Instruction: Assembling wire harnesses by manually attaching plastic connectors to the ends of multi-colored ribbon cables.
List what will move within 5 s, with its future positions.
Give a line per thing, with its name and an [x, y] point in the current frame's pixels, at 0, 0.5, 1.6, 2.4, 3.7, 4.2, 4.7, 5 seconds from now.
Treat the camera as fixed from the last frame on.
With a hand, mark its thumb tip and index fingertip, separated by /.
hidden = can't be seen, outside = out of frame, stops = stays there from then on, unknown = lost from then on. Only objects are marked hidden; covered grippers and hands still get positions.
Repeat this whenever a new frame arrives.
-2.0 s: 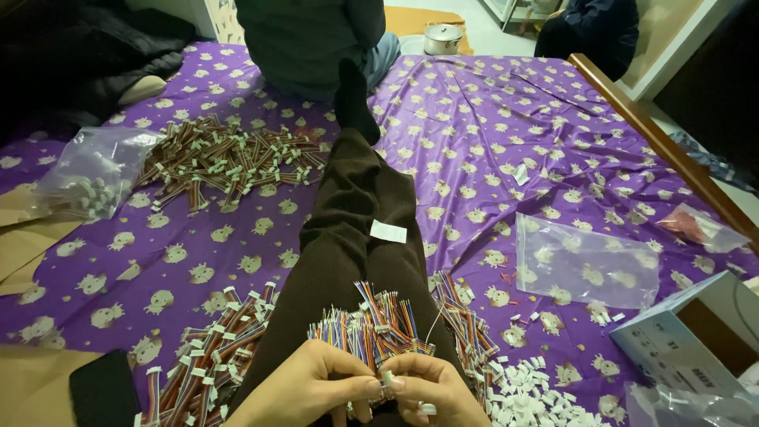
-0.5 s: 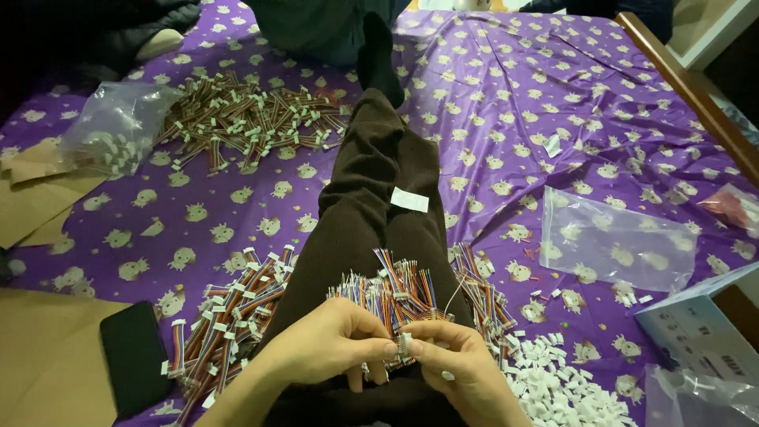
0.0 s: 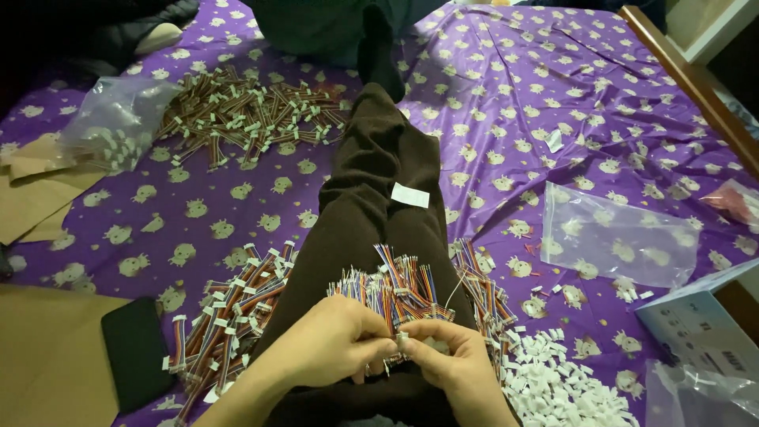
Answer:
multi-colored ribbon cable: hidden hidden hidden hidden [420, 303] [432, 305] [458, 308] [424, 333]
left hand: [393, 347]/[377, 368] [396, 330]/[381, 362] [401, 344]/[377, 364] [401, 336]/[373, 358] unknown
right hand: [402, 343]/[398, 336] [404, 341]/[400, 331] [405, 336]/[401, 328] [406, 337]/[402, 327] [448, 306]/[447, 323] [455, 309]/[453, 327] [491, 313]/[486, 332] [446, 336]/[452, 360]

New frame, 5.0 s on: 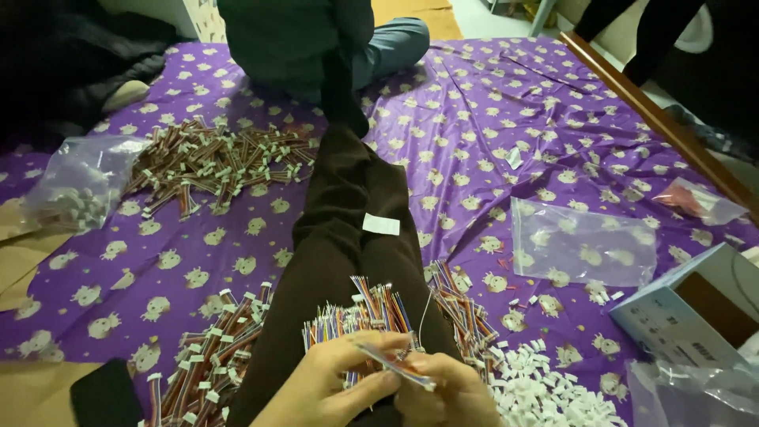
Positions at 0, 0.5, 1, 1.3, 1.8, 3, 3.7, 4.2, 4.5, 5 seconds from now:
multi-colored ribbon cable: [391, 363] [383, 337] [377, 344] [364, 366] [369, 408] [367, 363] [375, 375] [380, 386] stops
white plastic connector: hidden hidden hidden hidden hidden [408, 355] [388, 368] [393, 380] stops
left hand: [396, 379]/[408, 360] [395, 355]/[401, 365] [382, 341]/[399, 353] [376, 344]/[395, 341] [394, 379]/[407, 394] [377, 363]/[381, 378] [382, 381]/[392, 393] [379, 395]/[381, 407] [377, 394]/[372, 411] [376, 390]/[374, 406]
right hand: [417, 363]/[424, 386] [393, 366]/[383, 372] [387, 378]/[375, 379] [392, 383]/[374, 372] [391, 360]/[382, 361] [409, 355]/[389, 324] [392, 369]/[383, 361] [396, 384]/[387, 379] stops

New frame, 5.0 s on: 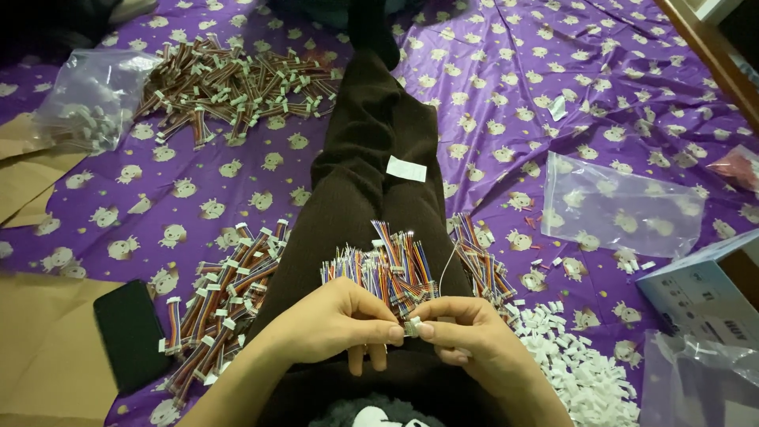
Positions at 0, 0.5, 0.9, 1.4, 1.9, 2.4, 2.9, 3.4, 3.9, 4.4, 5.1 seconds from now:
multi-colored ribbon cable: [401, 329] [397, 326] [398, 327] [397, 322] [397, 318] [396, 313] [392, 316] [393, 311] [396, 314] [395, 313] hidden
white plastic connector: [413, 325] [409, 324] [409, 326] [405, 320] [407, 315] [406, 310] [406, 313] [403, 310] [408, 314] [405, 313] hidden
left hand: [403, 337]/[398, 352] [397, 335]/[385, 353] [398, 336]/[384, 353] [404, 331]/[384, 353] [396, 327]/[378, 354] [394, 320]/[377, 341] [397, 328]/[371, 335] [389, 315]/[383, 324] [399, 311]/[392, 325] [392, 307]/[387, 321] [332, 276]/[332, 266]
right hand: [419, 330]/[410, 323] [414, 329]/[406, 319] [414, 331]/[407, 323] [405, 327]/[402, 319] [406, 321]/[402, 319] [405, 318]/[402, 314] [404, 321]/[400, 314] [403, 318]/[400, 313] [410, 319]/[406, 312] [404, 321]/[403, 314] [428, 286]/[437, 296]

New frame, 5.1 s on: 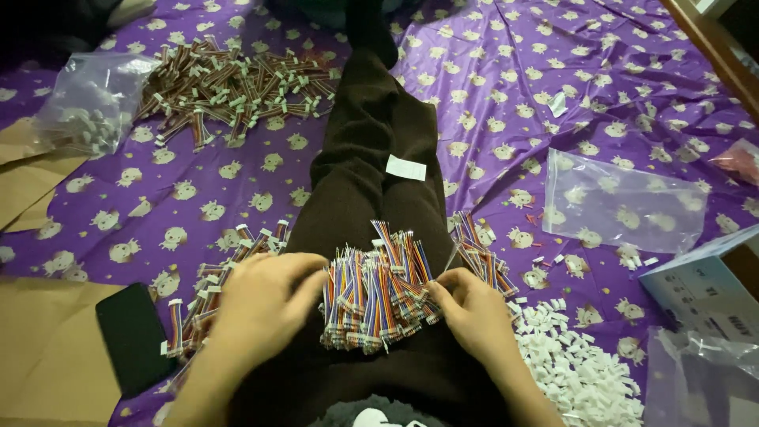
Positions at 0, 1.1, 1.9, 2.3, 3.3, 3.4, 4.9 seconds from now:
multi-colored ribbon cable: [412, 285] [394, 275] [381, 322] [385, 359] [393, 310] [396, 312] [394, 330]
white plastic connector: hidden hidden hidden hidden [424, 333] [426, 333] [406, 328]
left hand: [329, 278]/[328, 268] [410, 303]/[419, 297] [400, 296]/[419, 299] [415, 327]/[427, 345] [394, 312]/[412, 314] [396, 316]/[407, 331] [392, 337]/[382, 353]
right hand: [426, 287]/[436, 296] [416, 312]/[409, 331] [419, 313]/[396, 305] [407, 310]/[400, 309] [420, 291]/[405, 298] [414, 299]/[399, 303] [411, 329]/[404, 317]

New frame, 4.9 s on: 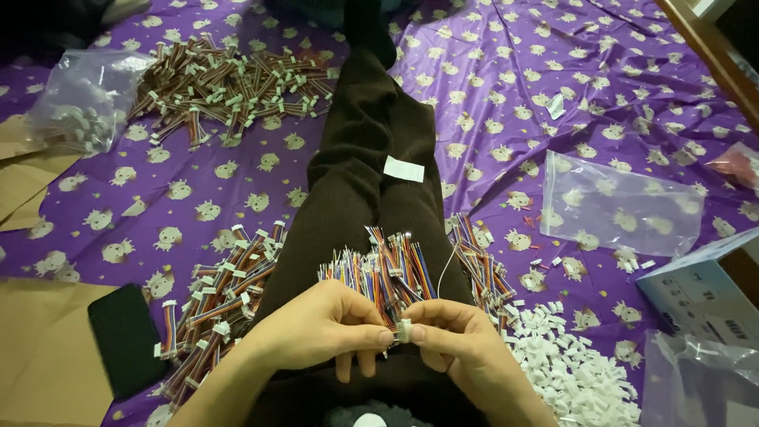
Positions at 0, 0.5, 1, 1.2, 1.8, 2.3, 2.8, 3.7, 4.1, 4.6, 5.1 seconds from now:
multi-colored ribbon cable: hidden hidden hidden hidden hidden hidden hidden [410, 296] [391, 299] [385, 350] [375, 358]
left hand: [391, 341]/[381, 357] [393, 339]/[382, 355] [391, 334]/[375, 357] [393, 333]/[373, 357] [388, 331]/[371, 359] [387, 328]/[365, 350] [261, 278]/[254, 296] [422, 328]/[439, 328] [394, 279]/[412, 282] [418, 323]/[426, 337] [418, 326]/[422, 341]
right hand: [410, 332]/[403, 320] [409, 330]/[403, 318] [402, 331]/[398, 321] [402, 329]/[399, 321] [399, 328]/[395, 320] [395, 327]/[392, 320] [456, 299]/[455, 312] [413, 332]/[405, 349] [390, 344]/[410, 377] [422, 302]/[406, 304] [411, 306]/[399, 312]

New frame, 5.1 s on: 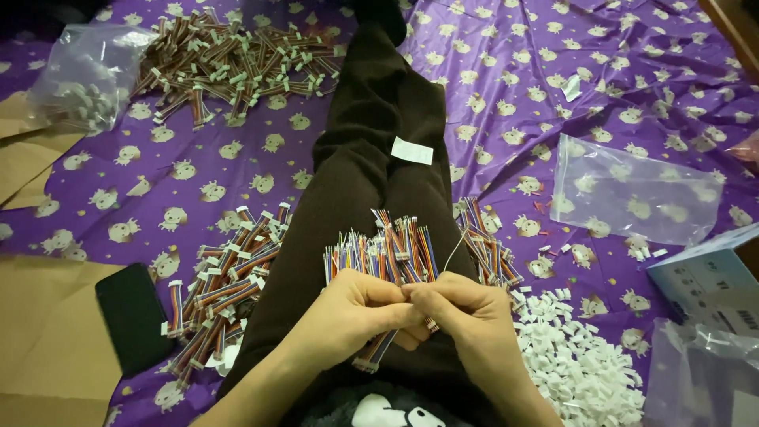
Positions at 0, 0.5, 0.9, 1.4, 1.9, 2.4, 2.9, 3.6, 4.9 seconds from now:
multi-colored ribbon cable: [379, 342] [397, 298] [389, 293] [393, 315] [417, 302] [416, 304] [415, 300] [403, 295] [391, 323]
left hand: [424, 310]/[428, 326] [408, 298]/[410, 314] [396, 294]/[402, 307] [324, 272]/[328, 267] [156, 287]/[108, 282] [156, 289]/[92, 276] [151, 283]/[82, 272] [411, 301]/[411, 318] [388, 330]/[391, 345]
right hand: [417, 291]/[405, 296] [427, 270]/[407, 276] [420, 288]/[396, 278] [430, 283]/[414, 283] [458, 275]/[445, 270] [454, 276]/[441, 271] [452, 274]/[438, 270] [430, 284]/[412, 283] [407, 307]/[398, 291]

